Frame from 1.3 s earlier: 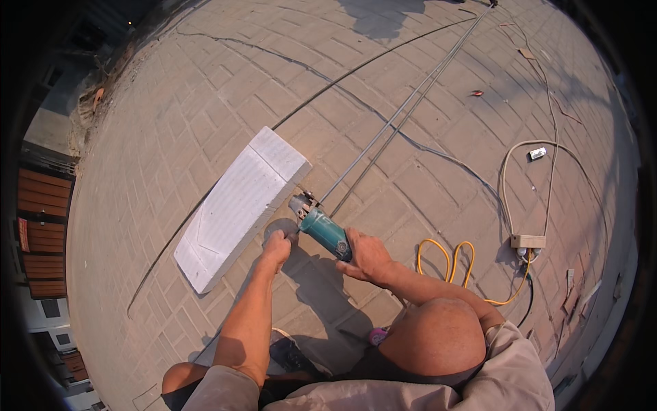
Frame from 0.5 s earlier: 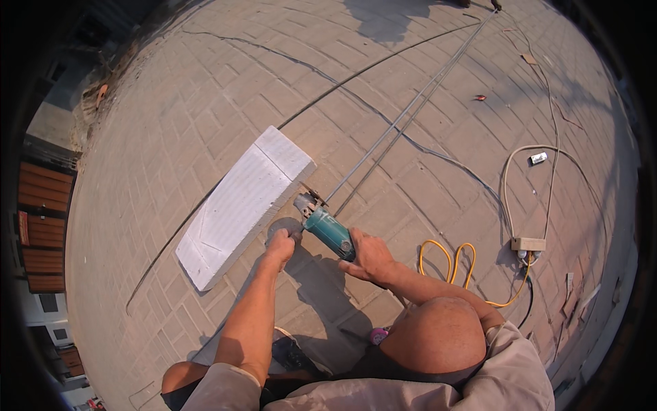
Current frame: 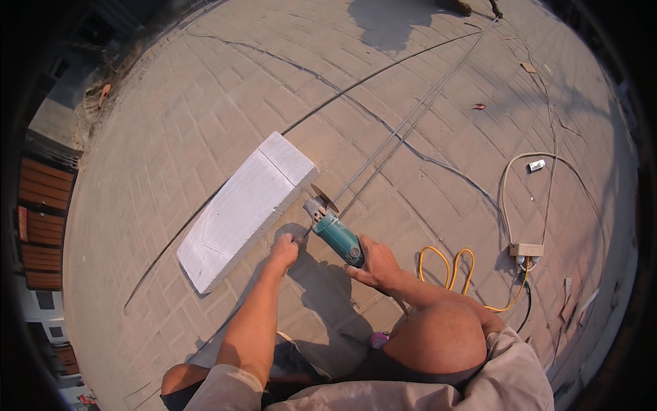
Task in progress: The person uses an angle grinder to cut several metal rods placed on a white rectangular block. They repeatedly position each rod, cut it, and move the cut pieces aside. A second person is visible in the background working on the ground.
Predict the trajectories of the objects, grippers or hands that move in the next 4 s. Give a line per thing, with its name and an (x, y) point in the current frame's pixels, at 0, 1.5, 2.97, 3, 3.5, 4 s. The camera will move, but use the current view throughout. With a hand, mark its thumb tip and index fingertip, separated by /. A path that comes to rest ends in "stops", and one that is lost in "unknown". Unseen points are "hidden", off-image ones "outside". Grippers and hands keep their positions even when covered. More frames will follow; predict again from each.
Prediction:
teal angle grinder: (335, 231) (509, 193) (489, 192) (490, 193) (479, 201) (459, 197)
long U-bent metal rod: (300, 241) (277, 269) (282, 285) (282, 287) (298, 252) (296, 262)
left hand: (301, 237)/(296, 243) (284, 293)/(263, 277) (284, 292)/(274, 284) (282, 295)/(274, 288) (303, 252)/(303, 249) (297, 268)/(288, 260)
right hand: (350, 268)/(357, 244) (493, 219)/(501, 220) (477, 222)/(486, 218) (476, 222)/(485, 219) (467, 232)/(477, 228) (446, 233)/(458, 226)

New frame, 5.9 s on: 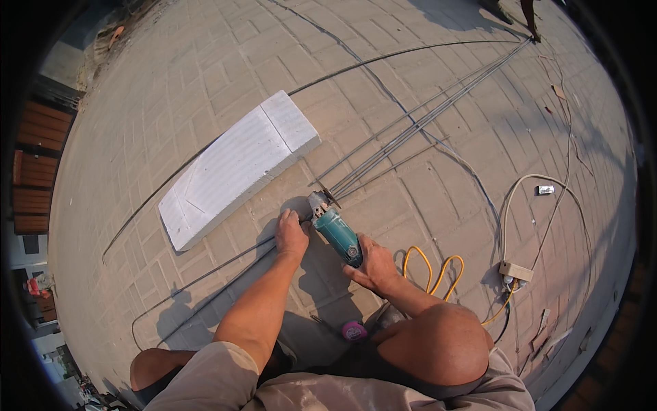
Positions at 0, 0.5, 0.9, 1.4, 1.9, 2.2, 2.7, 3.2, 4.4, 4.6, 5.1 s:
left hand: (305, 224)/(300, 219) (308, 224)/(302, 218) (307, 223)/(302, 218) (306, 222)/(305, 220) (307, 221)/(307, 219) (312, 222)/(315, 217) (311, 218)/(313, 217) (306, 220)/(304, 217) (302, 221)/(299, 218) stops

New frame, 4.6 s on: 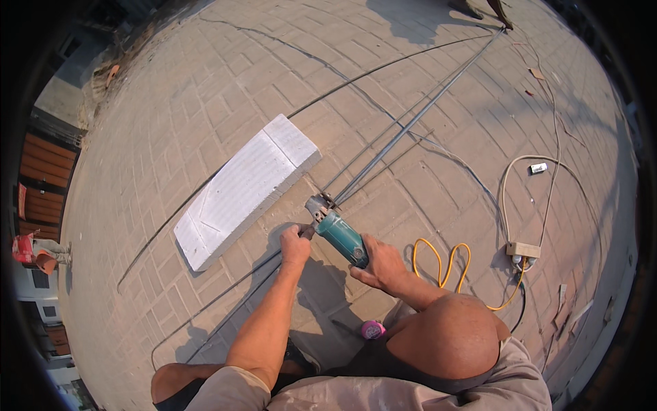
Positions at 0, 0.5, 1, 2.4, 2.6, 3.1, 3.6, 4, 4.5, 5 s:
teal angle grinder: (338, 232) (334, 228) (334, 230) hidden (332, 227) (333, 227) (332, 228) (331, 227) (331, 228) (348, 207)

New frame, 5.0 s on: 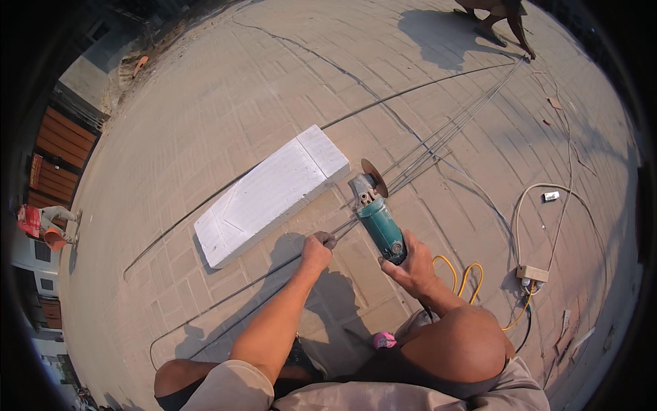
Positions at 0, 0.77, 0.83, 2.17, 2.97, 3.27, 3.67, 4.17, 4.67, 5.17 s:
teal angle grinder: (378, 220) (560, 292) (563, 303) (540, 217) (507, 198) (491, 189) (466, 177) (476, 173) (463, 168) (472, 183)
long U-bent metal rod: (313, 249) (287, 291) stops
dark metal rod with hooked end: (322, 127) (334, 142) (338, 140) (290, 190) (295, 262) (298, 258) (246, 231) (275, 292) (271, 202) (259, 179)
beige power strip with cable: (532, 274) (532, 274) (532, 274) (532, 274) (504, 230) (490, 211) (467, 184) (462, 152) stops
left hand: (334, 242)/(333, 240) (246, 191)/(242, 186) (250, 191)/(245, 186) (202, 243)/(197, 245) (305, 263)/(307, 250) (305, 256)/(304, 252) (233, 238)/(233, 239) (260, 303)/(258, 304) (261, 205)/(258, 208) (251, 179)/(249, 189)
right hand: (386, 261)/(398, 238) (536, 316)/(548, 311) (540, 326)/(552, 323) (527, 256)/(538, 251) (498, 237)/(515, 220) unknown

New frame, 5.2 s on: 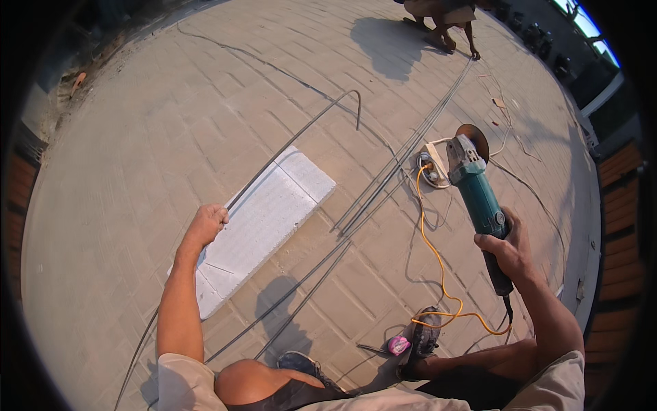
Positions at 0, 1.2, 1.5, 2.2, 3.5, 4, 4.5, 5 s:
teal angle grinder: (478, 199) (327, 172) stops
dark metal rod with hooked end: (227, 210) (240, 233) stops
left hand: (223, 212)/(222, 224) (282, 196)/(281, 182) (279, 198)/(276, 183) (277, 199)/(273, 178) (277, 197)/(278, 195) (277, 199)/(275, 182) (277, 199)/(276, 183) (279, 198)/(279, 193)
right hand: (478, 240)/(485, 220) (342, 205)/(348, 181) stops

